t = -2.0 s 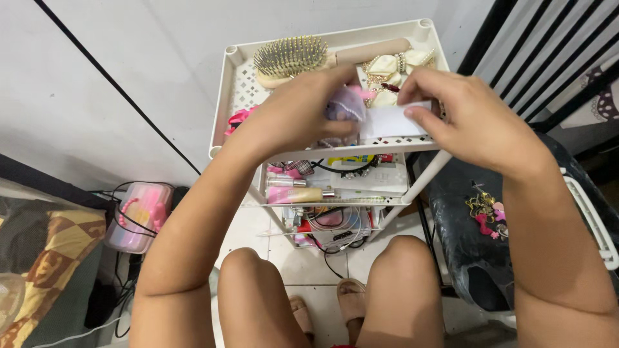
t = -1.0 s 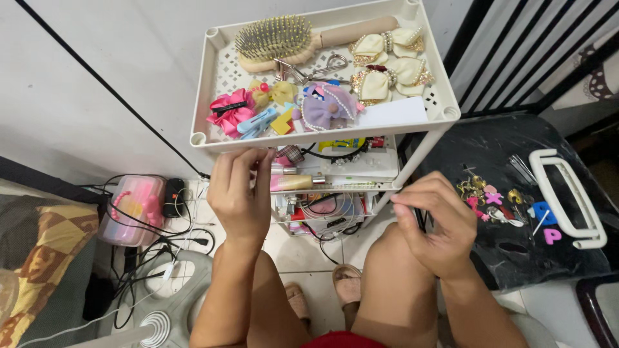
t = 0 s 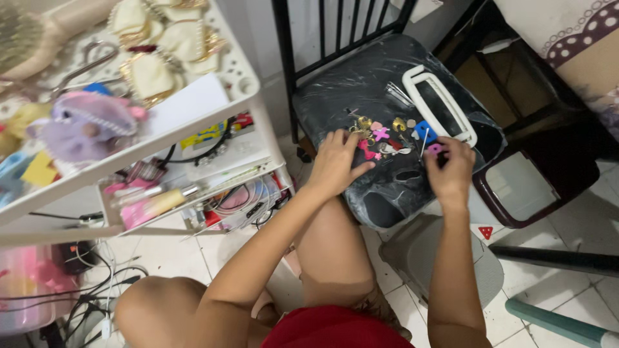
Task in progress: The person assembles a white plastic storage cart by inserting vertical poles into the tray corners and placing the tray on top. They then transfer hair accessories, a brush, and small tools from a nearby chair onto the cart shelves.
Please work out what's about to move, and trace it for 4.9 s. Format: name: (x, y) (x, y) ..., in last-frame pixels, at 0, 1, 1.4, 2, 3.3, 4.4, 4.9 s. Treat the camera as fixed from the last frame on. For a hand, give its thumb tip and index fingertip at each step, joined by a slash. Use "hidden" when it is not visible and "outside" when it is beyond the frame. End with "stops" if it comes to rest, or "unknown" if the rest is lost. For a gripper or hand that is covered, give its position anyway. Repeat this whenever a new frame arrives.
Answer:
bunch of colorful hair clips and trinkets: (387, 138) (390, 135) (395, 124) (405, 127) (170, 88) (149, 87) (112, 118)
left hand: (372, 166)/(361, 135) (384, 150)/(383, 125) (389, 127)/(384, 119) (381, 123)/(384, 129) (98, 115)/(70, 88) (90, 117)/(89, 106) (265, 155)/(256, 140)
right hand: (426, 152)/(440, 139) (390, 149)/(391, 120) (402, 129)/(404, 118) (426, 124)/(425, 120) (160, 109)/(150, 84) (186, 52)/(162, 33) (423, 60)/(425, 50)

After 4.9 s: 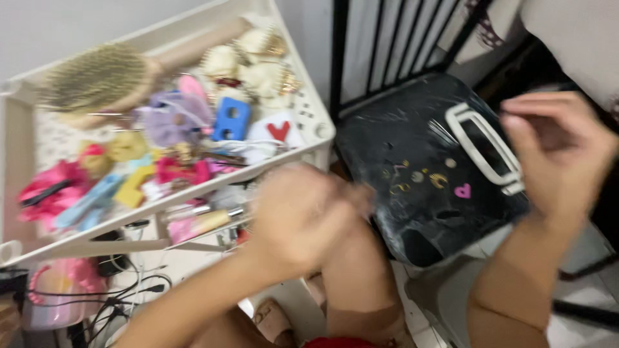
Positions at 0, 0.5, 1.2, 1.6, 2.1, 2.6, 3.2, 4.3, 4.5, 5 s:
bunch of metal nail tools and gold clips: (442, 132) (435, 137) (442, 180) (441, 185) (454, 176) (438, 73) (238, 133) (266, 137) stops
pink letter P: (462, 191) (462, 191) (462, 191) (462, 191) (462, 191) (462, 191) (462, 191) (462, 191) (462, 191) (440, 190)
small gold earrings: (399, 180) (399, 180) (399, 180) (399, 180) (399, 180) (399, 180) (399, 180) (399, 180) (399, 180) (385, 184)
left hand: (357, 202)/(357, 190) (415, 184)/(416, 161) (432, 185)/(429, 173) (431, 186)/(424, 180) (416, 146)/(413, 161) (289, 165)/(276, 200) (167, 138)/(146, 139) (314, 211)/(288, 221) (399, 224)/(394, 213) (392, 201)/(397, 194)
right hand: (501, 121)/(506, 113) (445, 141)/(446, 119) (438, 188)/(454, 170) (440, 190)/(453, 184) (453, 179)/(463, 176) (415, 102)/(431, 88) (238, 141)/(206, 127) (384, 100)/(388, 69) (466, 141)/(472, 131) (435, 192)/(437, 174)

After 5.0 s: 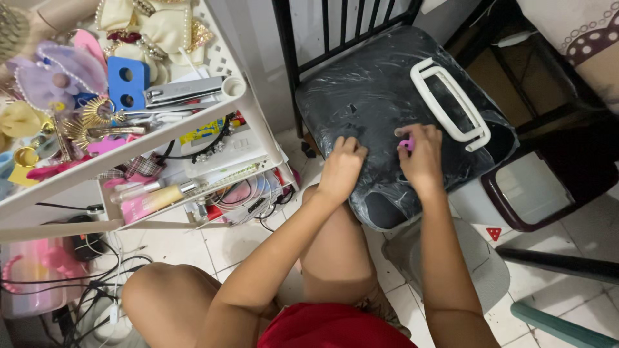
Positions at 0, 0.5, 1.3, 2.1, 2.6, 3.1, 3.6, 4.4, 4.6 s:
pink letter P: (406, 145) (405, 134) (143, 60) (183, 71) stops
small gold earrings: (350, 143) (355, 152) (63, 120) hidden hidden hidden hidden hidden hidden
white plastic cart handle: (462, 99) (462, 99) hidden hidden (458, 92) (491, 69) outside outside outside
left hand: (358, 160)/(362, 153) (360, 162)/(362, 159) (70, 127)/(50, 115) (184, 153)/(169, 135) (408, 202)/(388, 208) (282, 155)/(276, 149) (184, 135)/(172, 102) (195, 140)/(171, 95) (194, 135)/(172, 96)
right hand: (401, 148)/(402, 128) (398, 134)/(402, 129) (116, 95)/(106, 79) outside (468, 110)/(488, 100) (502, 96)/(514, 93) outside outside outside

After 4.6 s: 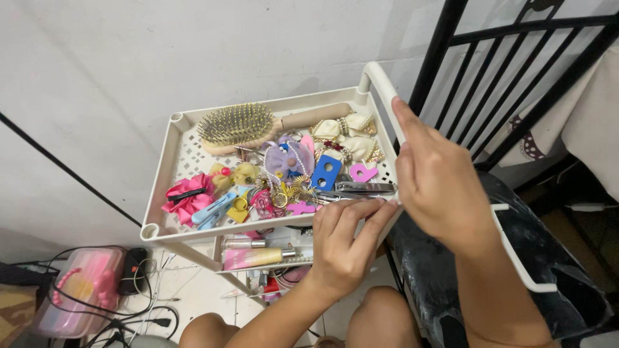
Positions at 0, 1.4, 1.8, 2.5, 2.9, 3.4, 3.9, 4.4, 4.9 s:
white plastic cart handle: (389, 102) (386, 121) (396, 132) (391, 122) stops
white plastic cart handle: (510, 251) (510, 251) (510, 251) (510, 251) (507, 243) (491, 238) (146, 193) (145, 153) (147, 162)
left hand: (378, 225)/(388, 200) (380, 223)/(404, 192) (383, 225)/(409, 196) (379, 225)/(408, 198) (417, 320)/(437, 312) outside/(391, 298) (143, 194)/(118, 132) (144, 122)/(146, 98) (148, 126)/(151, 104)
right hand: (406, 147)/(397, 97) (436, 143)/(378, 132) (383, 103)/(373, 109) (426, 114)/(401, 86) (497, 260)/(525, 247) (469, 312)/(459, 282) (281, 285)/(279, 248) (281, 226)/(272, 214) (282, 231)/(271, 216)

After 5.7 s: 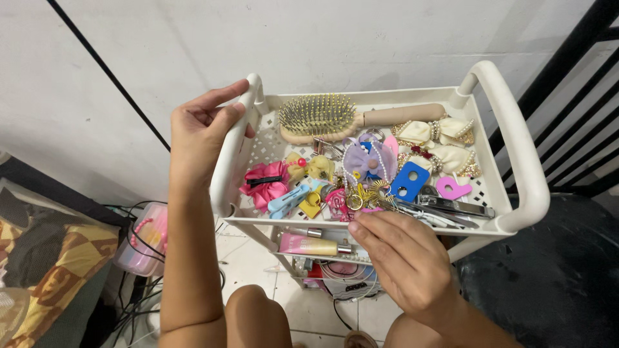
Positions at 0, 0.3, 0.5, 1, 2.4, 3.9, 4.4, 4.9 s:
left hand: (241, 105)/(247, 84) (235, 103)/(244, 84) (202, 108)/(227, 97) (215, 151)/(229, 167) (182, 176)/(194, 143) (361, 298)/(380, 318) outside/(347, 338) outside
right hand: (368, 242)/(359, 220) (364, 241)/(361, 224) (450, 248)/(451, 223) (503, 193)/(506, 196) (571, 217)/(565, 168) outside/(359, 315) outside unknown

